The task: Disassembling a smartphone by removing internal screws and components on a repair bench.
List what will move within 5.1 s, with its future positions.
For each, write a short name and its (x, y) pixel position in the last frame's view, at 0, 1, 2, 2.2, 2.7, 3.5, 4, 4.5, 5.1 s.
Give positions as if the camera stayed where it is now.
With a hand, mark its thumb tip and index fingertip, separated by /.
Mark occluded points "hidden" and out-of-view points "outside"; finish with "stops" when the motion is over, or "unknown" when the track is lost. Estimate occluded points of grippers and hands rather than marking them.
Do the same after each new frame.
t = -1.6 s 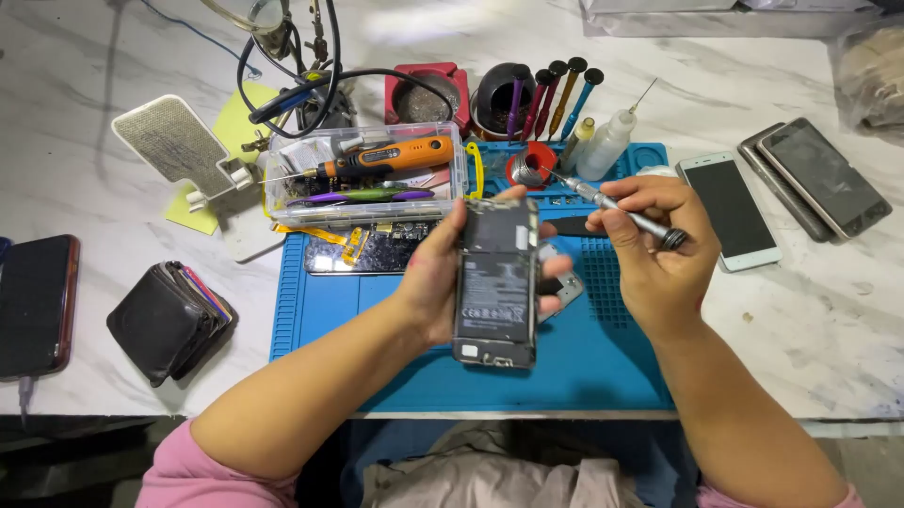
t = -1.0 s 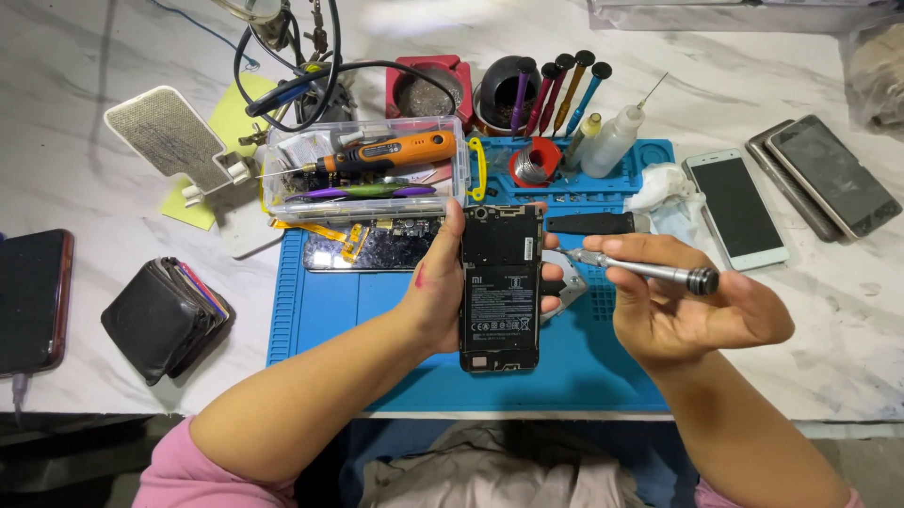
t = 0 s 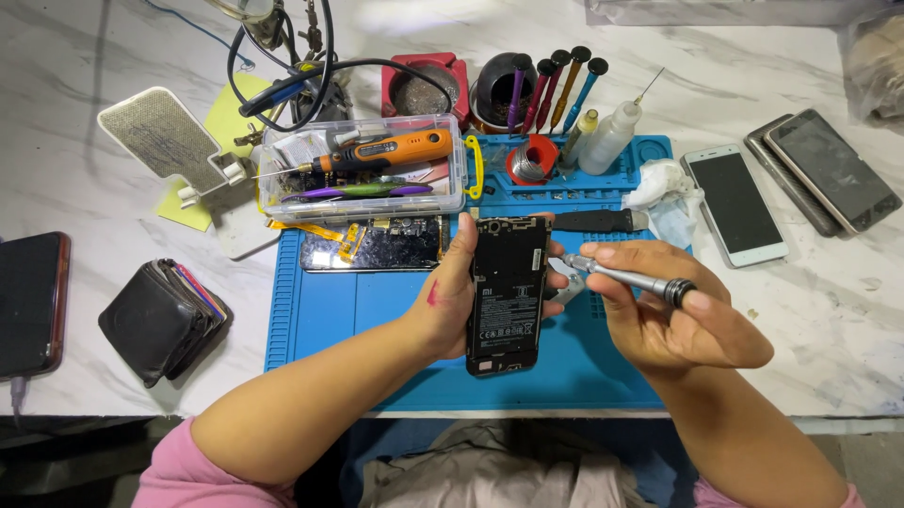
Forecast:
silver precision screwdriver with black cap: (630, 278) (618, 277) (605, 275) (609, 262) (600, 276) (599, 247) (572, 231) (560, 231) (560, 233)
left hand: (463, 216)/(550, 223) (471, 218)/(558, 238) (480, 221)/(559, 242) (489, 231)/(566, 244) (487, 228)/(562, 240) (488, 228)/(552, 237) (507, 232)/(522, 206) (519, 241)/(531, 204) (484, 208)/(516, 182)
right hand: (605, 276)/(698, 306) (587, 272)/(667, 292) (571, 288)/(644, 279) (604, 274)/(651, 261) (570, 288)/(625, 275) (576, 257)/(629, 238) (566, 234)/(592, 210) (547, 238)/(571, 203) (559, 226)/(568, 199)

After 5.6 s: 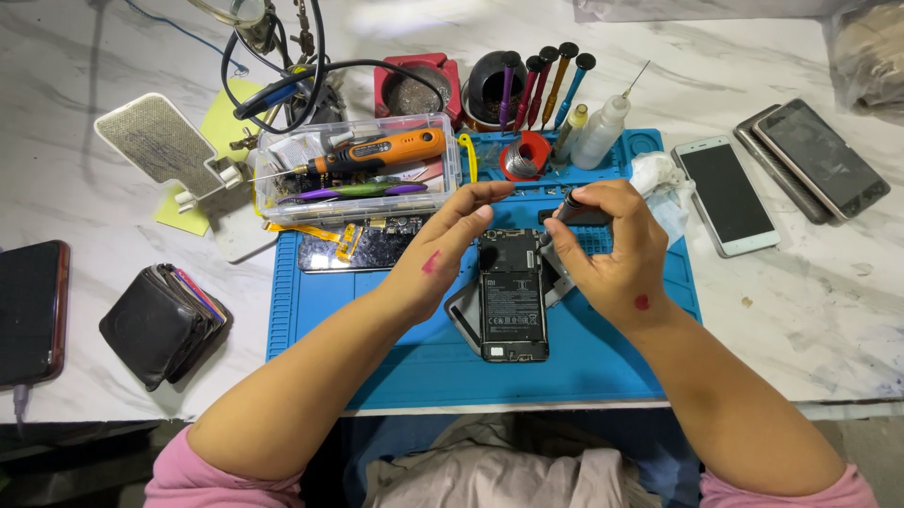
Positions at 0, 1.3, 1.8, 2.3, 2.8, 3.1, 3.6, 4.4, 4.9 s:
silver precision screwdriver with black cap: (557, 222) (566, 222) (551, 230) (547, 233) (539, 238) (549, 236) (543, 241) stops
left hand: (485, 209)/(513, 185) (518, 260)/(504, 258) (505, 281)/(496, 273) stops
right hand: (557, 216)/(578, 195) (559, 220)/(583, 191) (542, 229)/(551, 203) (538, 238)/(551, 214) (531, 248)/(528, 221) (534, 241)/(552, 216) (539, 242)/(544, 230) (536, 245)/(543, 219) (534, 248)/(538, 226)

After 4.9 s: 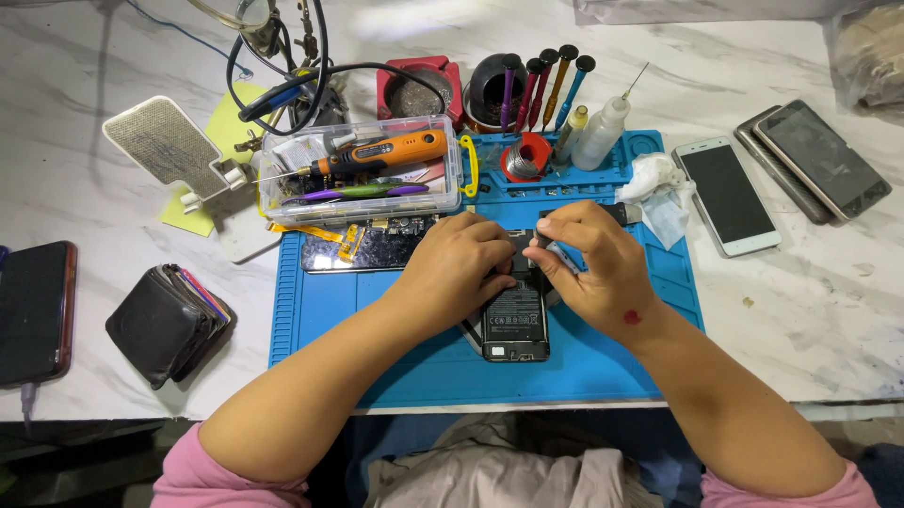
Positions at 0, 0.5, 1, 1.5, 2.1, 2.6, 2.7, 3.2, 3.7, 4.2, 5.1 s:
right hand: (534, 248)/(537, 226) (535, 243)/(536, 222) (530, 247)/(531, 222) (541, 237)/(537, 211) (532, 248)/(545, 218) (543, 234)/(550, 214) (547, 236)/(549, 214) (537, 236)/(545, 205) (549, 233)/(551, 207) (554, 226)/(559, 194) (545, 237)/(563, 203)

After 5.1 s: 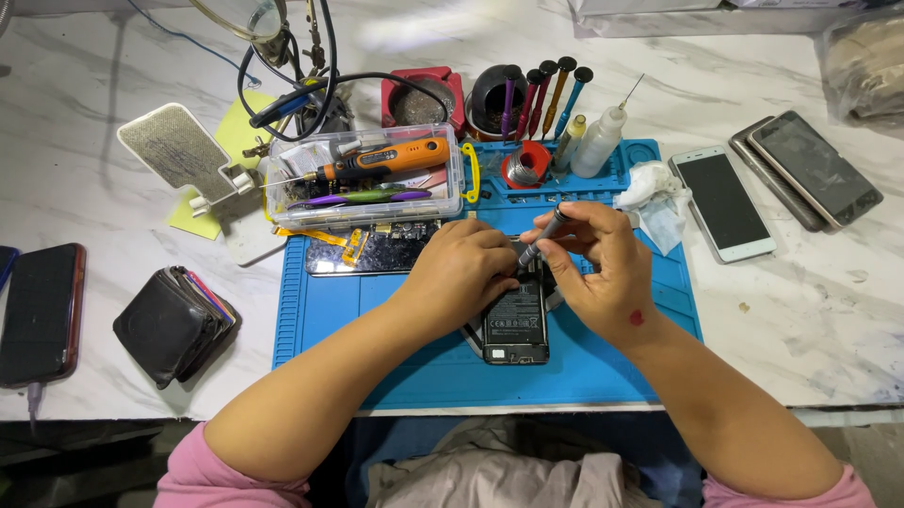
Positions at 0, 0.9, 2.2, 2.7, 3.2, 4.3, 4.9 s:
opened black smartphone with exposed battery: (514, 299) (521, 326) stops
silver precision screwdriver with black cap: (542, 238) (559, 222) (527, 251) (518, 259) stops
left hand: (512, 284)/(507, 275) (478, 249)/(476, 247) (459, 267)/(466, 256) (461, 265)/(469, 254) (457, 256)/(468, 252) (461, 267)/(469, 256) (485, 275)/(490, 257)
right hand: (544, 240)/(560, 207) (565, 219)/(584, 196) (520, 260)/(534, 234) (515, 269)/(526, 240) (514, 270)/(525, 241) (513, 271)/(524, 243) (510, 275)/(518, 250)

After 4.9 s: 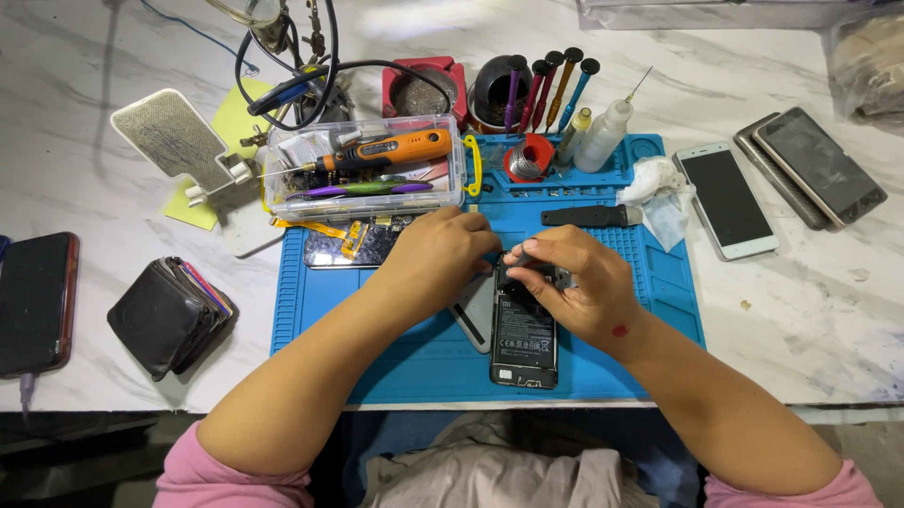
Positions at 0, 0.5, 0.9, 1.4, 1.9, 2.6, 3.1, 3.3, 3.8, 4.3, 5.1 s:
silver precision screwdriver with black cap: (520, 258) (511, 265) (502, 274) (495, 278) (495, 279) (491, 284) (496, 278) (499, 275) (499, 280) stops
right hand: (513, 270)/(523, 243) (503, 273)/(508, 250) (495, 285)/(503, 264) (495, 287)/(497, 270) (491, 286)/(486, 267) (485, 295)/(476, 276) (493, 289)/(489, 266) (495, 282)/(491, 259) (489, 291)/(493, 258) (497, 284)/(496, 263) (486, 298)/(493, 263)

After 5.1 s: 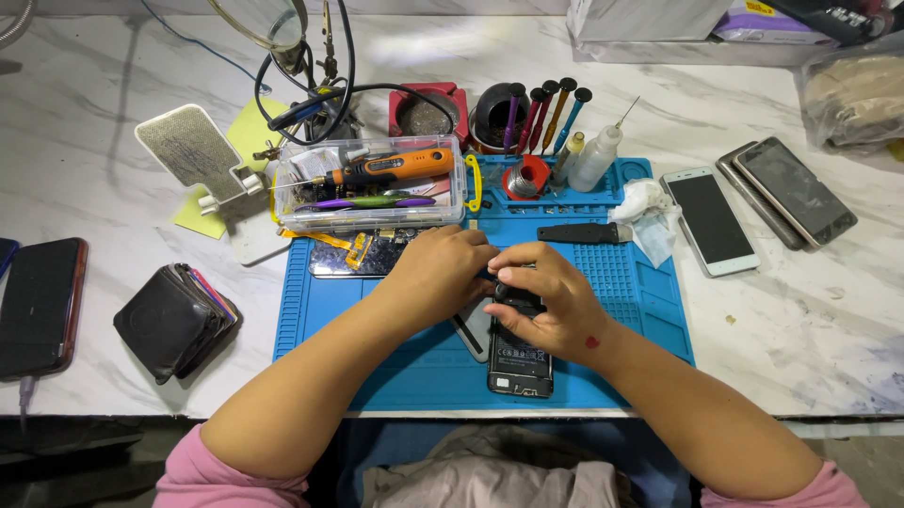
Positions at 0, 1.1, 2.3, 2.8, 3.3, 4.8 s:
silver precision screwdriver with black cap: (500, 289) (504, 280) (503, 284) (511, 279) (514, 276) (528, 266)
left hand: (484, 292)/(490, 263) (479, 288)/(490, 265) (485, 303)/(490, 280) (490, 306)/(487, 288) (489, 303)/(488, 289) (470, 278)/(476, 272)
right hand: (488, 304)/(496, 269) (494, 289)/(496, 261) (493, 296)/(504, 260) (504, 285)/(510, 263) (507, 285)/(517, 263) (525, 272)/(537, 250)

